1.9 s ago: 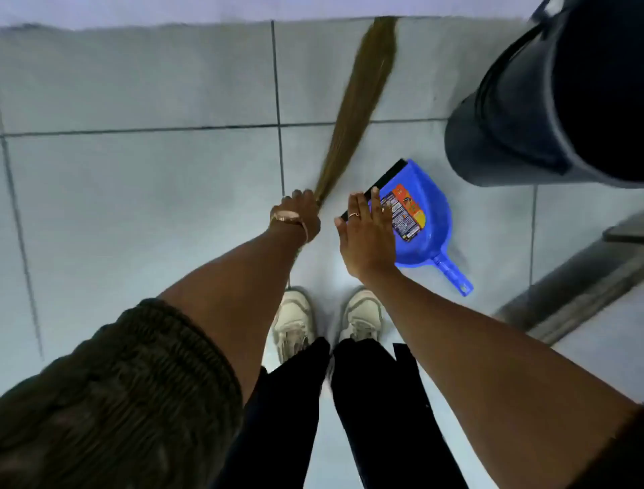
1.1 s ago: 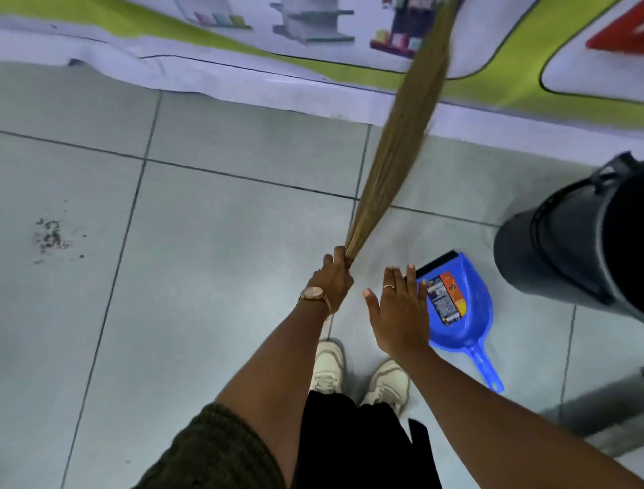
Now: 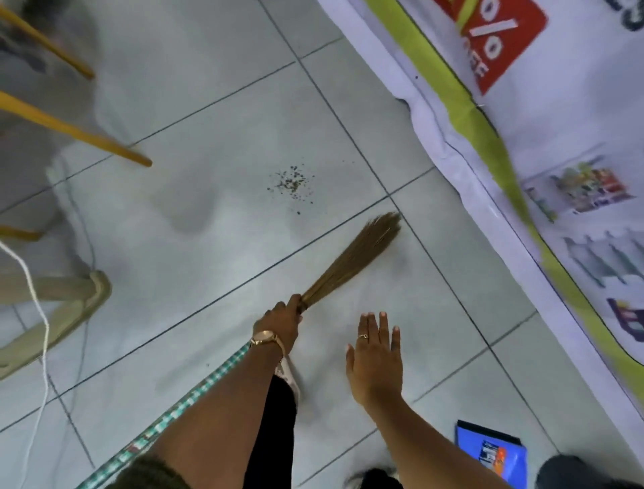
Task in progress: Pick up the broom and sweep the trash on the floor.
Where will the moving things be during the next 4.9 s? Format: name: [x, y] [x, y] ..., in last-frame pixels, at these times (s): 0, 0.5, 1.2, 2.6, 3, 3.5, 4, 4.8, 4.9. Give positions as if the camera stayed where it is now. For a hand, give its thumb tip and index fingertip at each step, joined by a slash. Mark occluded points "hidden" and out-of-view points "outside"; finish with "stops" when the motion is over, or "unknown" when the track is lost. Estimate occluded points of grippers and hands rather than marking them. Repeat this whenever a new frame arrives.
grass broom with green handle: [340, 270] [306, 255] [354, 231] [296, 185] [227, 204] [272, 218] [271, 191] [296, 165] [294, 178]
left hand: [299, 313]/[298, 297] [282, 272]/[283, 261] [313, 268]/[314, 250] [290, 230]/[285, 222] [228, 256]/[216, 249] [276, 274]/[266, 259] [259, 239]/[250, 223] [277, 198]/[274, 183] [271, 214]/[269, 199]
right hand: [351, 338]/[368, 309] [310, 255]/[322, 235] [336, 267]/[339, 240] [335, 234]/[346, 215] [315, 253]/[325, 234] [321, 253]/[330, 235] [321, 250]/[332, 232] [328, 245]/[339, 229] [327, 249]/[338, 231]

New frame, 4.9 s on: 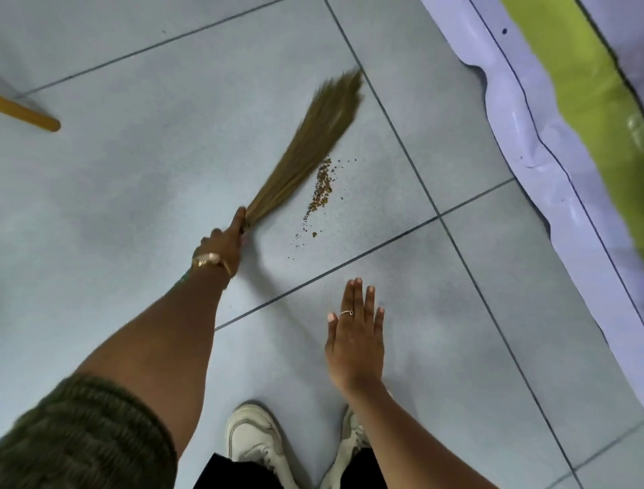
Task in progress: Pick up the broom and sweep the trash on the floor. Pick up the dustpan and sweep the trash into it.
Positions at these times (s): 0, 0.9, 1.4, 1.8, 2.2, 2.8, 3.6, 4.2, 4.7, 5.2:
grass broom with green handle: [286, 176] [236, 411] outside outside outside [369, 278] [238, 309] [347, 313] [268, 251] [352, 281]
blue plastic dustpan: hidden outside outside outside outside [529, 432] [392, 240] [395, 251] [406, 269] [405, 237]
small pile of brown crumbs: [322, 188] [322, 188] [322, 188] [322, 188] [322, 188] [322, 188] [322, 188] [365, 224] [402, 254] [396, 219]
left hand: [243, 234]/[243, 207] outside outside outside outside [243, 466]/[218, 411] [218, 404]/[209, 365] [318, 390]/[313, 346] [244, 324]/[233, 287] [310, 340]/[311, 300]
right hand: [336, 311]/[357, 279] outside outside outside outside outside [454, 269]/[455, 250] [444, 296]/[443, 274] [463, 330]/[461, 307] [441, 292]/[450, 270]

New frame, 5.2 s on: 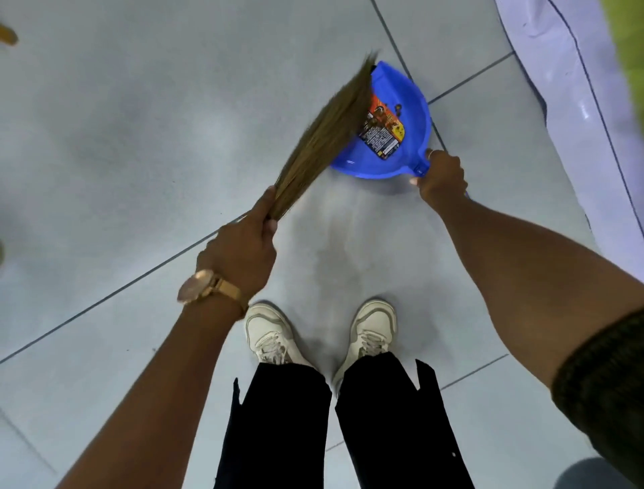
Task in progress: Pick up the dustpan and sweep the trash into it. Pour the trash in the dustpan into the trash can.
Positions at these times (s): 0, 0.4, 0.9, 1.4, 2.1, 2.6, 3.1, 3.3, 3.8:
grass broom with green handle: [309, 161] [203, 217] [258, 271] hidden hidden hidden outside outside outside
blue plastic dustpan: [384, 131] [363, 184] [348, 169] [557, 384] hidden outside outside outside outside
small pile of brown crumbs: [380, 116] [367, 171] [352, 151] [477, 247] hidden outside hidden hidden hidden
left hand: [272, 217]/[273, 184] [185, 286]/[177, 251] [208, 370]/[207, 307] unknown
right hand: [413, 180]/[424, 158] [408, 232]/[414, 209] [381, 229]/[396, 197] outside unknown

